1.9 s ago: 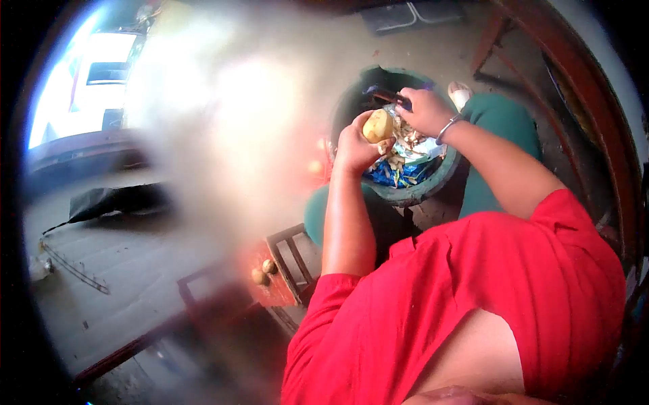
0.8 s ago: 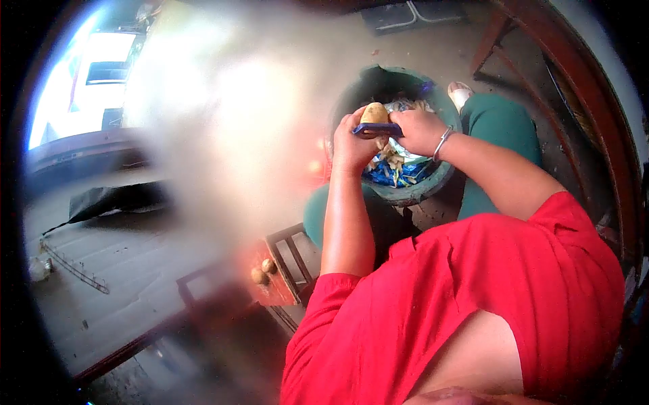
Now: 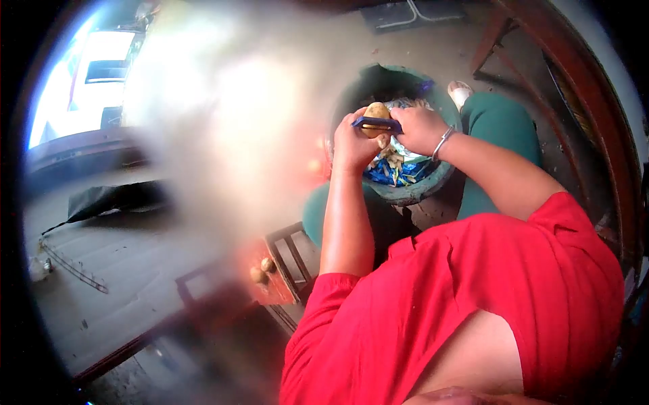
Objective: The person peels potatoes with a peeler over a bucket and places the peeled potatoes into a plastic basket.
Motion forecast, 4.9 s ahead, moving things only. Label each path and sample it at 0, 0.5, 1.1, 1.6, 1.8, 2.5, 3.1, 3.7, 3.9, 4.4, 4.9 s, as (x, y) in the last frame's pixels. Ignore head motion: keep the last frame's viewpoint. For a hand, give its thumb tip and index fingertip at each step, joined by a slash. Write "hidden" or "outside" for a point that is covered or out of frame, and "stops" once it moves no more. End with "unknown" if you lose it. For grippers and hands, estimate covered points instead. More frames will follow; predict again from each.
dark blue peeler: (379, 124) (382, 118) (385, 112) (392, 100) (386, 110) (382, 132) (383, 120) (390, 97) (389, 101) (379, 131) (382, 117)
right hand: (396, 132)/(398, 122) (396, 126)/(396, 121) (400, 120)/(401, 118) (400, 116)/(405, 107) (394, 122)/(395, 113) (396, 138)/(396, 129) (397, 127)/(394, 120) (398, 110)/(401, 106) (395, 116)/(398, 110) (397, 133)/(397, 128) (400, 121)/(398, 117)

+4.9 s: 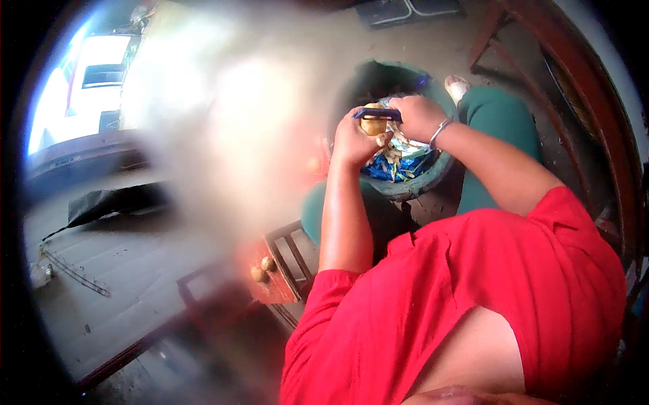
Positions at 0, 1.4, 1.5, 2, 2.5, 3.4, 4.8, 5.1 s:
left hand: (389, 134)/(375, 113) (387, 133)/(365, 105) (388, 134)/(368, 107) (391, 133)/(368, 109) (388, 134)/(362, 107) (393, 134)/(369, 107) stops

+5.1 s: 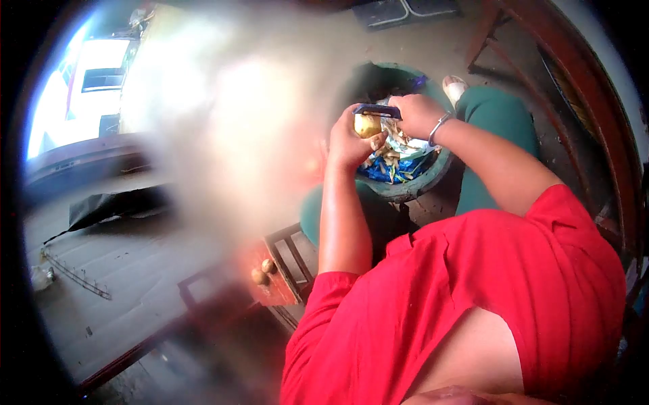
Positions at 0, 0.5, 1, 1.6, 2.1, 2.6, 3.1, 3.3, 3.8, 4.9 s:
dark blue peeler: (379, 110) (387, 95) (389, 99) (383, 110) (381, 107) (376, 118) (384, 98) (379, 112) (377, 116) (376, 117)
left hand: (386, 135)/(364, 108) (388, 137)/(367, 109) (381, 133)/(358, 102) (386, 125)/(361, 106) (377, 127)/(356, 104) (376, 131)/(372, 119) (383, 134)/(369, 116) (381, 132)/(370, 119) (380, 132)/(369, 116) (382, 133)/(367, 113)
right hand: (393, 117)/(396, 113) (390, 111)/(395, 104) (386, 116)/(382, 104) (377, 132)/(383, 138) (383, 124)/(382, 120) (387, 125)/(390, 118) (394, 114)/(399, 108) (387, 124)/(388, 117) stops

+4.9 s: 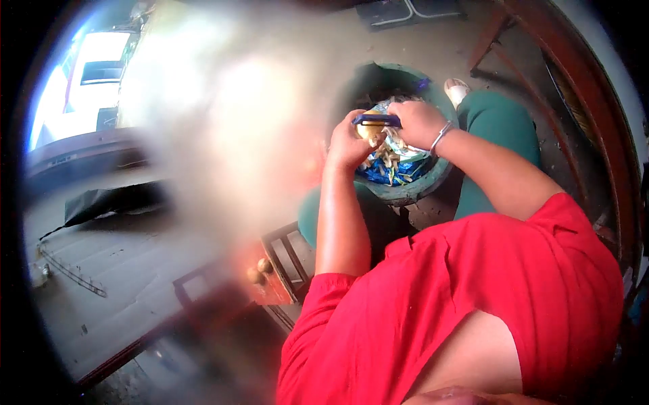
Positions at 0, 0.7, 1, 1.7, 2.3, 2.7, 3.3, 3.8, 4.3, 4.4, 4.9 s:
dark blue peeler: (378, 119) (382, 115) (377, 129) (394, 116) (378, 123) (384, 109) (390, 111) (379, 119) (399, 122) (397, 118) (378, 124)
right hand: (394, 126)/(393, 118) (390, 124)/(393, 117) (394, 129)/(393, 121) (404, 130)/(410, 121) (394, 129)/(394, 119) (394, 121)/(397, 115) (400, 127)/(405, 121) (392, 124)/(393, 115) (413, 135)/(419, 129) (406, 131)/(411, 125) (391, 130)/(390, 120)

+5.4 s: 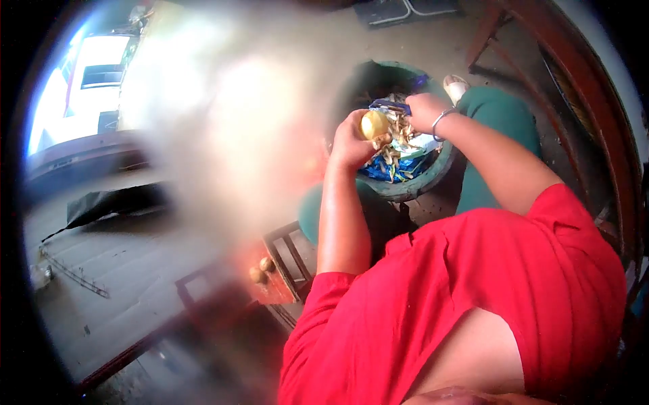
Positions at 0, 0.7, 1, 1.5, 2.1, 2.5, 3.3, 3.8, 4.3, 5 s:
dark blue peeler: (391, 105) (378, 121) (382, 112) (393, 111) (377, 123) (379, 118) (377, 115) (388, 101) (377, 117) (385, 100)
right hand: (405, 119)/(410, 113) (392, 126)/(391, 117) (399, 119)/(398, 111) (406, 125)/(410, 117) (392, 129)/(390, 118) (391, 123)/(391, 115) (389, 122)/(390, 114) (396, 118)/(403, 116) (389, 122)/(391, 114) (398, 113)/(402, 107)

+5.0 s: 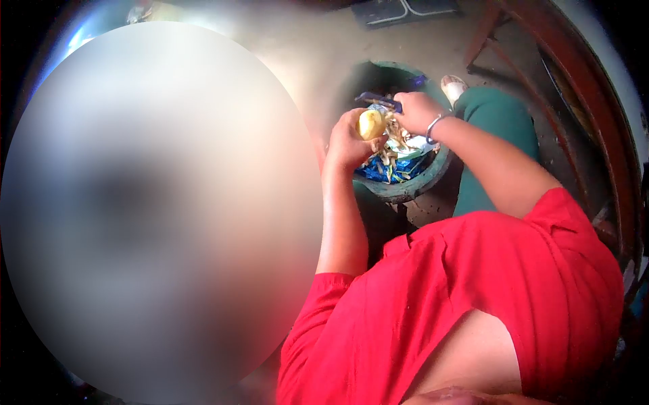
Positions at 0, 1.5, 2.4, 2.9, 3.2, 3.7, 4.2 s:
yellow potato: (371, 125) (369, 126) (352, 121) (308, 170) (290, 191) (291, 178) (286, 173)
dark blue peeler: (381, 101) (377, 114) (386, 111) (376, 134) (380, 141) (378, 146) (376, 149)
left hand: (384, 140)/(369, 118) (387, 135)/(365, 108) (367, 134)/(344, 113) (286, 167)/(280, 169) (295, 185)/(295, 189) (296, 173)/(294, 176) (285, 167)/(283, 169)
right hand: (395, 114)/(399, 108) (389, 120)/(391, 114) (392, 126)/(398, 118) (387, 147)/(391, 137) (391, 154)/(394, 143) (387, 157)/(386, 145) (384, 160)/(383, 147)

